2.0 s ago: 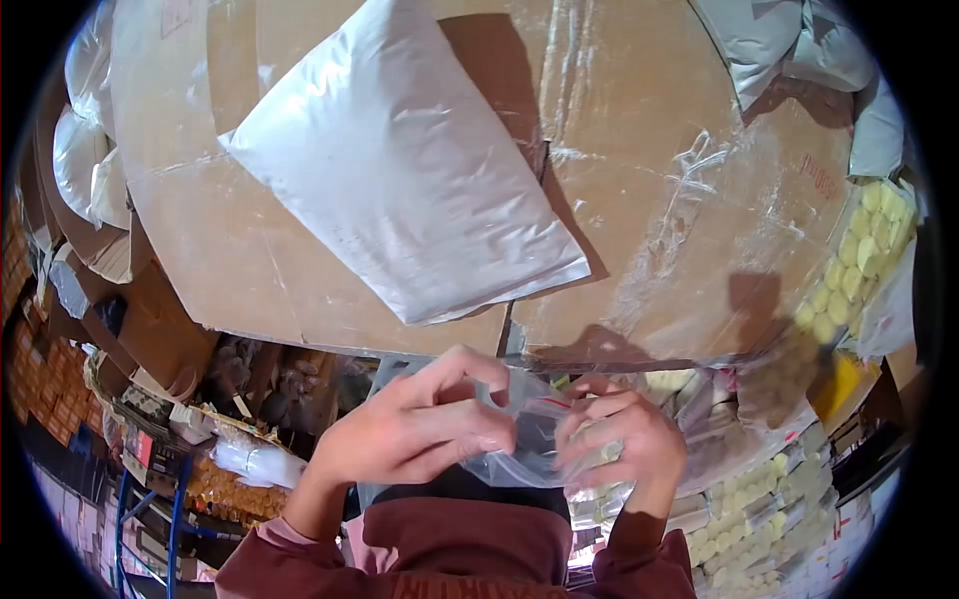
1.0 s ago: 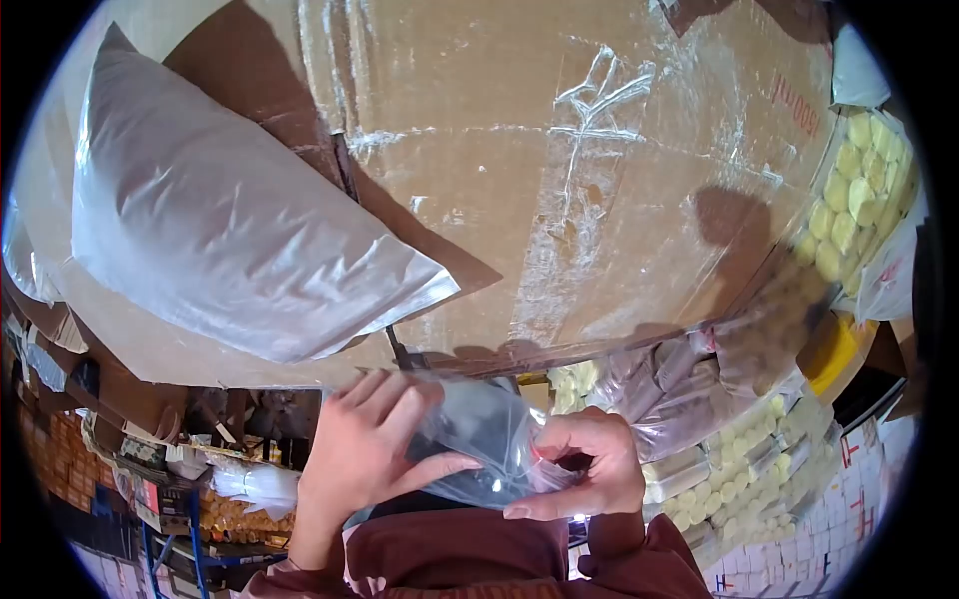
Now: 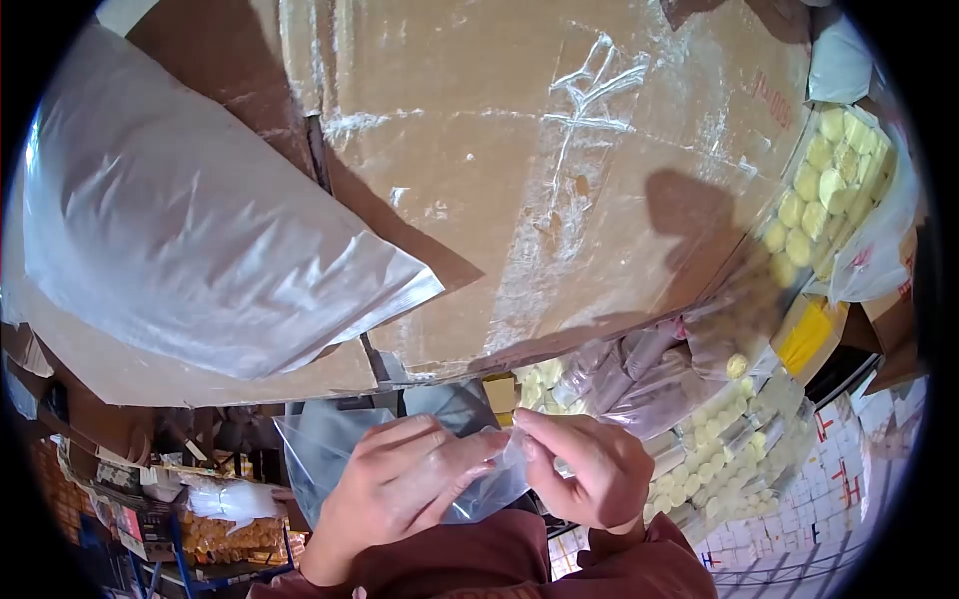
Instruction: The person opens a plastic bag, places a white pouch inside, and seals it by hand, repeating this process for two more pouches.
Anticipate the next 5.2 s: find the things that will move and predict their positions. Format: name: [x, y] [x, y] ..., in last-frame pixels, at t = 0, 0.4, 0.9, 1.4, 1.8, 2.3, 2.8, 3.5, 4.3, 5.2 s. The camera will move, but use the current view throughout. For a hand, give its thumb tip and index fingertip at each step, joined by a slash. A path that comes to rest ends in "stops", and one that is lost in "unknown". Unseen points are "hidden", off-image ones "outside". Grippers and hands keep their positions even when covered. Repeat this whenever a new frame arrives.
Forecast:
clear zip bag with red seal: [393, 457] [349, 459] [340, 448] [318, 449] [405, 441] [404, 450] [356, 443] [329, 548] [331, 451] [261, 596]
white powder pouch: [195, 232] [195, 232] [195, 232] [195, 232] [195, 232] [195, 232] [195, 232] [195, 232] [173, 218] [148, 483]
left hand: [480, 467]/[491, 436] [457, 484]/[482, 454] [425, 467]/[440, 461] [404, 482]/[416, 476] [359, 469]/[348, 446] [315, 483]/[299, 469] [230, 435]/[240, 441] [319, 546]/[310, 527] [239, 398]/[254, 392] [180, 545]/[185, 543]
right hand: [531, 446]/[527, 405] [524, 439]/[520, 426] [493, 457]/[483, 447] [448, 490]/[457, 483] [513, 418]/[500, 425] [551, 387]/[526, 394] [467, 499]/[460, 472] [387, 554]/[383, 538] [372, 321]/[382, 319] [294, 574]/[341, 582]

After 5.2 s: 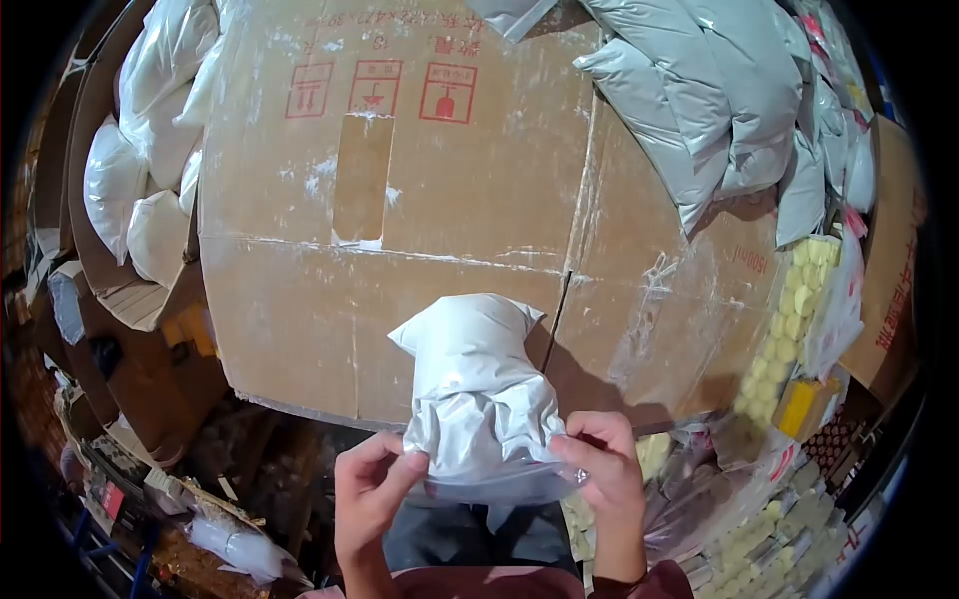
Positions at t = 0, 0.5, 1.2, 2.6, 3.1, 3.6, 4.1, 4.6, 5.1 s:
clear zip bag with red seal: [491, 487] [491, 495] [503, 466] [433, 489] [418, 479] [454, 463] [481, 463] [482, 448] [456, 460]
white powder pouch: [477, 382] [483, 389] [481, 377] [444, 379] [439, 365] [453, 381] [473, 395] [469, 406] [462, 416]
left hand: [423, 455]/[423, 458] [431, 498]/[411, 487] [438, 475]/[425, 466] [375, 431]/[365, 432] [374, 418]/[361, 421] [402, 397]/[399, 414] [420, 401]/[412, 400] [419, 406]/[402, 395] [410, 395]/[393, 412]
right hand: [552, 436]/[567, 451] [558, 491]/[571, 454] [570, 446]/[585, 434] [496, 446]/[504, 439] [475, 434]/[487, 420] [497, 389]/[514, 397] [521, 389]/[526, 378] [488, 358]/[489, 350] [489, 399]/[505, 397]

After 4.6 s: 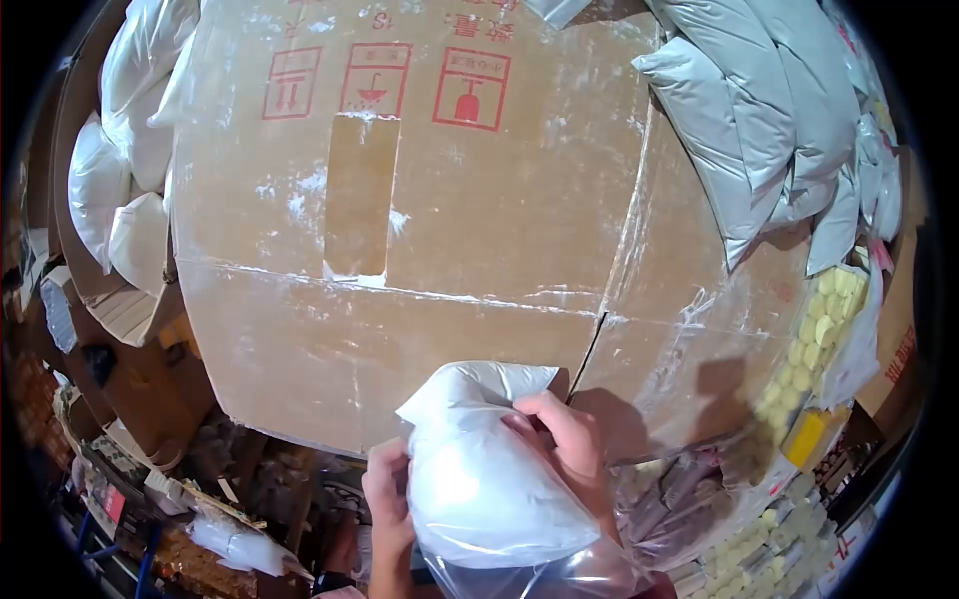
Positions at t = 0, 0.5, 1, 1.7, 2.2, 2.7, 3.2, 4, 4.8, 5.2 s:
clear zip bag with red seal: [502, 517] [472, 520] [514, 519] outside outside outside outside outside [567, 586] [558, 598]
white powder pouch: [487, 467] [478, 473] [508, 484] outside outside outside [553, 598] outside [569, 585] [561, 596]
left hand: [431, 464]/[412, 452] [419, 442]/[401, 460] [449, 446]/[444, 461] outside outside outside outside outside outside outside
right hand: [513, 425]/[513, 413] [510, 463]/[527, 459] [538, 448]/[533, 434] outside outside outside [600, 586]/[610, 580] [632, 585]/[638, 583] [614, 541]/[617, 543] [610, 585]/[611, 573]

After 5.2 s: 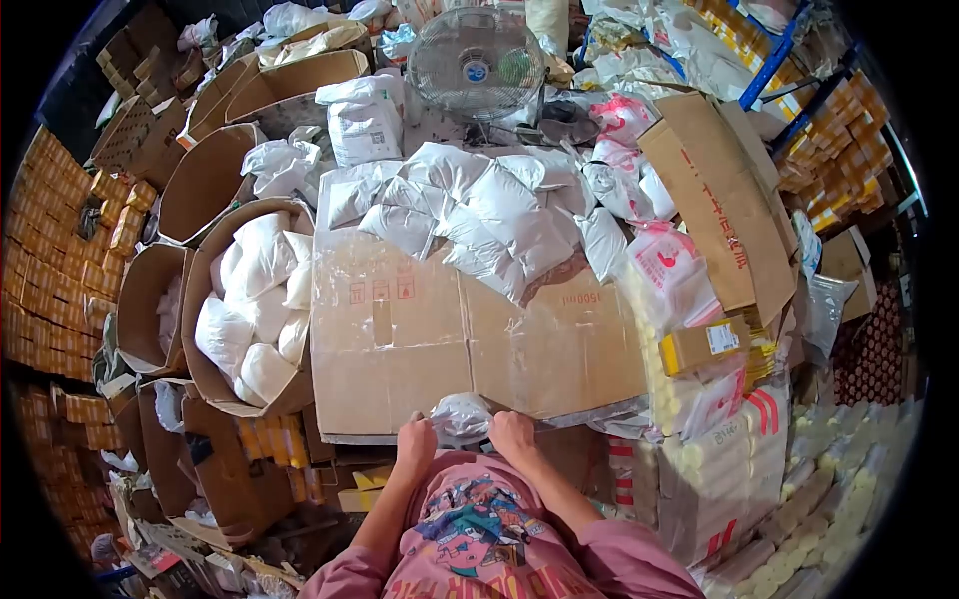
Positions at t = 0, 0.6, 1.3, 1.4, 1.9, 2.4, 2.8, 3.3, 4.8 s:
clear zip bag with red seal: [460, 419] [460, 419] [466, 416] [464, 414] [460, 414] [466, 410] [463, 421] [472, 434] [477, 374]
white powder pouch: [460, 416] [460, 416] [466, 412] [464, 413] [460, 413] [466, 409] [464, 419] [472, 433] [476, 368]
left hand: [429, 426]/[430, 428] [439, 433]/[434, 436] [439, 424]/[439, 415] [433, 428]/[434, 420] [426, 415]/[416, 414] [462, 430]/[436, 414] [431, 427]/[428, 426] [441, 441]/[433, 446] [458, 407]/[451, 407]
right hand: [492, 421]/[499, 426] [491, 427]/[494, 430] [493, 415]/[494, 419] [493, 415]/[495, 419] [488, 409]/[494, 413] [489, 418]/[496, 415] [495, 419]/[498, 417] [509, 435]/[510, 441] [499, 399]/[509, 394]

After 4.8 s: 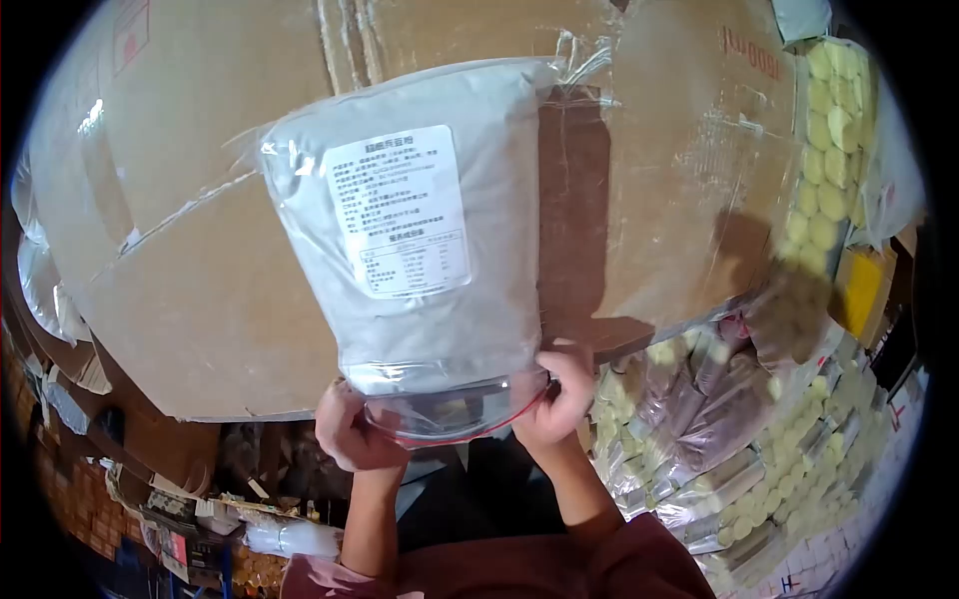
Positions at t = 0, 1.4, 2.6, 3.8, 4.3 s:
clear zip bag with red seal: [420, 247] [424, 249] [430, 249] [473, 237] [434, 272]
white powder pouch: [417, 225] [420, 236] [426, 241] [471, 227] [432, 263]
left hand: [378, 393]/[356, 395] [514, 405]/[514, 391] [530, 385]/[527, 373] [371, 404]/[372, 403] [338, 392]/[298, 353]
right hand: [507, 355]/[544, 350] [532, 381]/[536, 386] [543, 380]/[541, 374] [541, 381]/[548, 367] [495, 362]/[541, 288]

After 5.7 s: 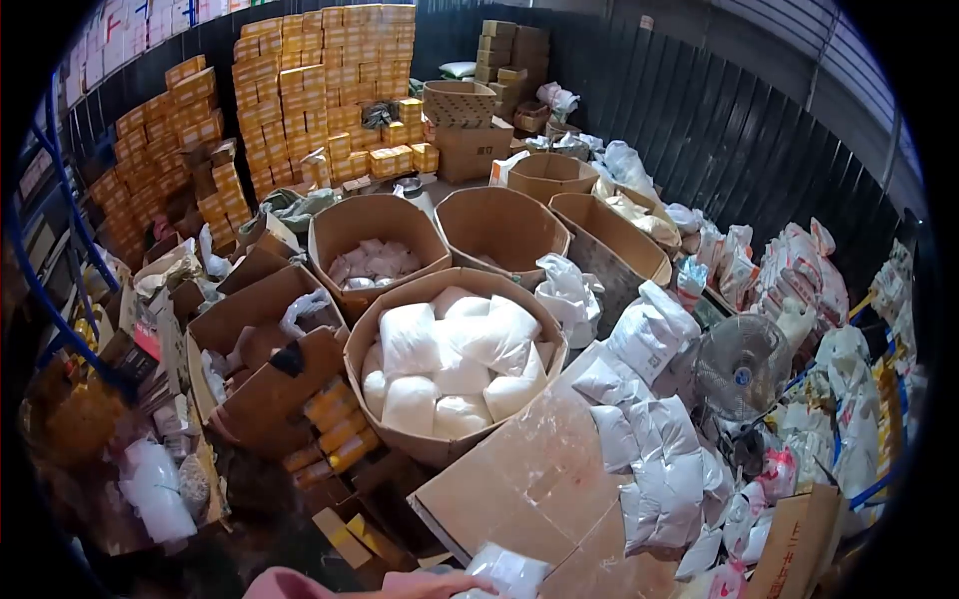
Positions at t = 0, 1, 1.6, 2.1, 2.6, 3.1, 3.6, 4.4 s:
clear zip bag with red seal: [506, 574] [381, 244] hidden hidden hidden hidden hidden hidden
white powder pouch: [506, 574] [381, 244] hidden hidden hidden hidden hidden hidden
clear zip bag with red seal: hidden hidden hidden hidden hidden hidden outside [597, 591]
left hand: outside/[491, 593] [367, 571]/[369, 571] [478, 541]/[473, 541] [449, 583]/[445, 582] [439, 570]/[438, 569] [570, 553]/[564, 554] [623, 584]/[617, 587] [596, 583]/[594, 589]
right hand: [501, 577]/[514, 551] [528, 577]/[519, 582] outside outside outside outside outside outside

